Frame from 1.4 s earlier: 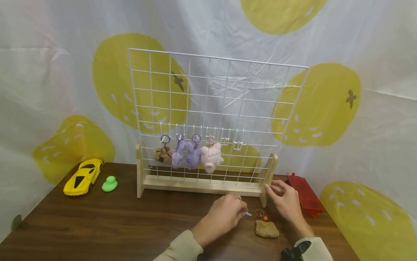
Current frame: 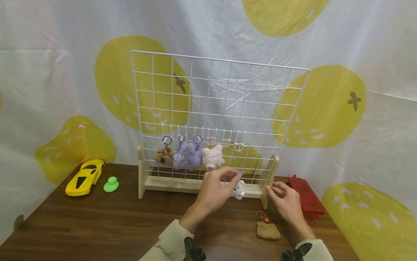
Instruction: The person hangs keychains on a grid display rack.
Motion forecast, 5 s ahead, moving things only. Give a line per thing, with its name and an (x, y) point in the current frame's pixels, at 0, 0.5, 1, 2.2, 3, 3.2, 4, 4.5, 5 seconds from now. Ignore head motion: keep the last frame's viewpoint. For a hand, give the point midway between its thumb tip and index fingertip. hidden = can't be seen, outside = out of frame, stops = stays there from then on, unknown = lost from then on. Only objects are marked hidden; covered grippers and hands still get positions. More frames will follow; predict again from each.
white plush bear keychain: (238, 189) (237, 173) (234, 163) (233, 160) (227, 157) stops
left hand: (241, 173) (236, 155) (230, 145) (229, 146) (248, 177) (255, 189) (258, 222) (250, 223) (248, 222)

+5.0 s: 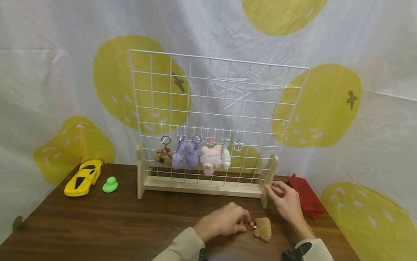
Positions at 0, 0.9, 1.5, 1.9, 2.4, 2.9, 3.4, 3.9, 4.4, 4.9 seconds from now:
brown plush keychain with orange bead: (262, 228) (253, 227) (248, 222) (241, 219) (242, 211) (237, 202) (242, 180) (246, 169) (242, 166) (242, 165)
left hand: (248, 222) (241, 216) (247, 204) (247, 201) (247, 189) (244, 180) (243, 160) (246, 149) (243, 147) (243, 159)

